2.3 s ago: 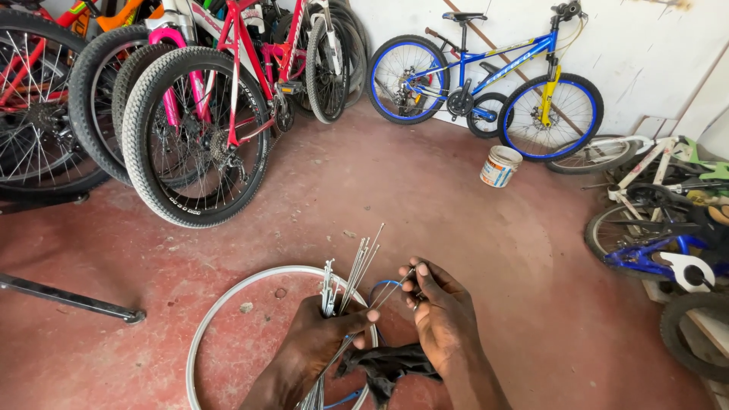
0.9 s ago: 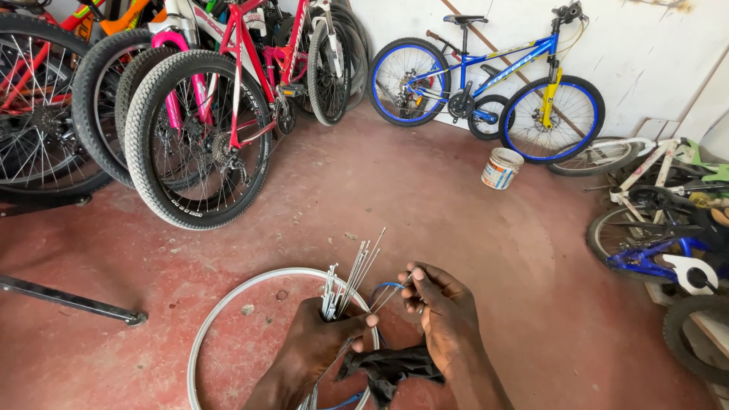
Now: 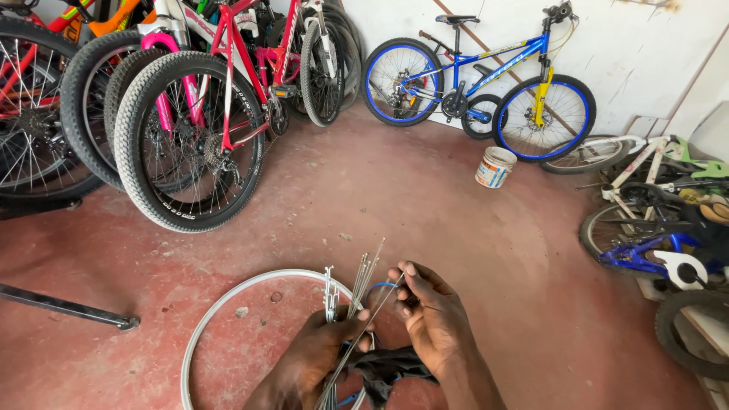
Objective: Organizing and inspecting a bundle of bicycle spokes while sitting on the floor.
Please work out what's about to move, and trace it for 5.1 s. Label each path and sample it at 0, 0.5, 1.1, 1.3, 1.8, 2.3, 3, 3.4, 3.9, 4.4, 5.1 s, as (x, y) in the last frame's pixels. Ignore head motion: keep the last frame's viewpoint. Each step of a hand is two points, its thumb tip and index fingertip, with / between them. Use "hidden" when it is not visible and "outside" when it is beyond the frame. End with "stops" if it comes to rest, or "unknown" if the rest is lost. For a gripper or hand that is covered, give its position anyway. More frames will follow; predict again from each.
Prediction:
right hand: (412, 274)/(404, 266) (413, 271)/(403, 271) (417, 266)/(407, 269) (414, 271)/(400, 266) (415, 269)/(414, 278) (422, 263)/(403, 262) (417, 267)/(405, 268) (413, 271)/(408, 270) (420, 262)/(407, 267) (412, 269)/(412, 278) (390, 282)/(379, 283)

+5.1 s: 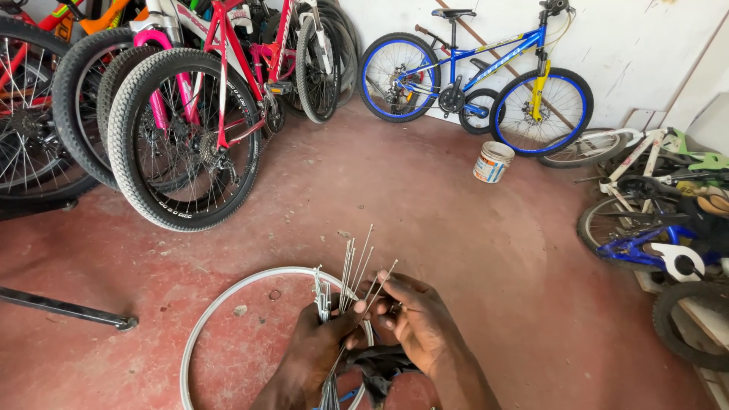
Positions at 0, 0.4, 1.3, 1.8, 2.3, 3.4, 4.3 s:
left hand: (362, 308)/(364, 317) (368, 313)/(373, 324) (365, 313)/(357, 330) (366, 315)/(358, 334) (364, 315)/(356, 335) (364, 312)/(351, 334) (365, 314)/(357, 328)
right hand: (386, 279)/(376, 281) (383, 280)/(380, 285) (406, 274)/(397, 277) (401, 277)/(393, 270) stops

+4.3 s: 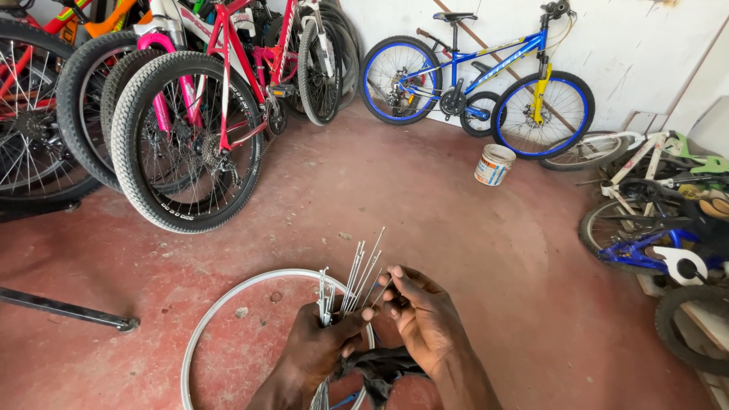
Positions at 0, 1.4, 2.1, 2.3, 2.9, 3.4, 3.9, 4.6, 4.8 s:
right hand: (399, 276)/(392, 270) (403, 270)/(394, 272) (400, 270)/(400, 281) (402, 271)/(389, 270) (399, 271)/(399, 280) (409, 264)/(394, 270) (397, 273)/(405, 287) (410, 307)/(397, 289) (408, 281)/(398, 283)

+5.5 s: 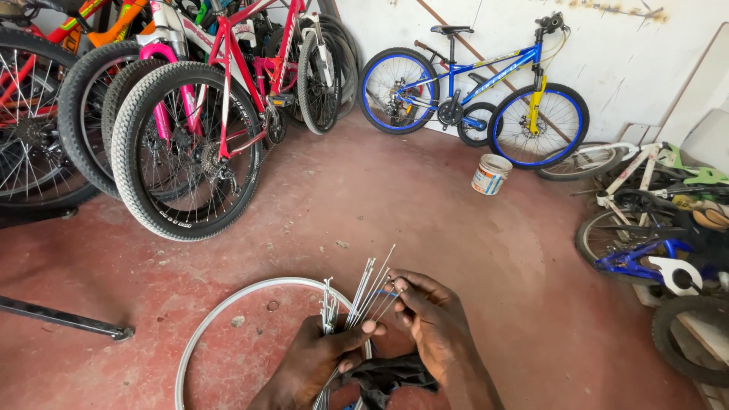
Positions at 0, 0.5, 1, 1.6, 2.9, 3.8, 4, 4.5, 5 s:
right hand: (402, 288)/(393, 276) (402, 286)/(396, 275) (401, 287)/(395, 273) (399, 289)/(400, 275) (427, 277)/(419, 267) (431, 275)/(428, 275) (435, 273)/(423, 265) (431, 275)/(420, 267) (434, 270)/(423, 277)

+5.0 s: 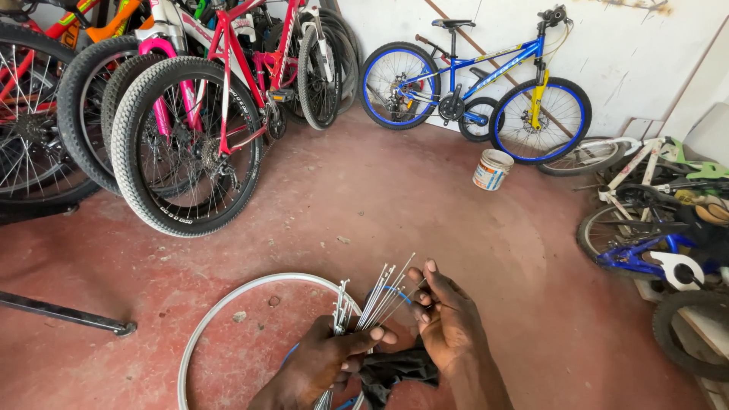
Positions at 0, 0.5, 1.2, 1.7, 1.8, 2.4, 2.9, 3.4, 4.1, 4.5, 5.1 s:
right hand: (434, 266)/(424, 274) (440, 263)/(430, 276) (433, 269)/(421, 275) (435, 265)/(426, 278) (433, 271)/(418, 273) (443, 262)/(429, 273) (437, 269)/(422, 278) (439, 265)/(439, 285) (438, 271)/(426, 273) (434, 267)/(422, 277) (401, 287)/(393, 284)

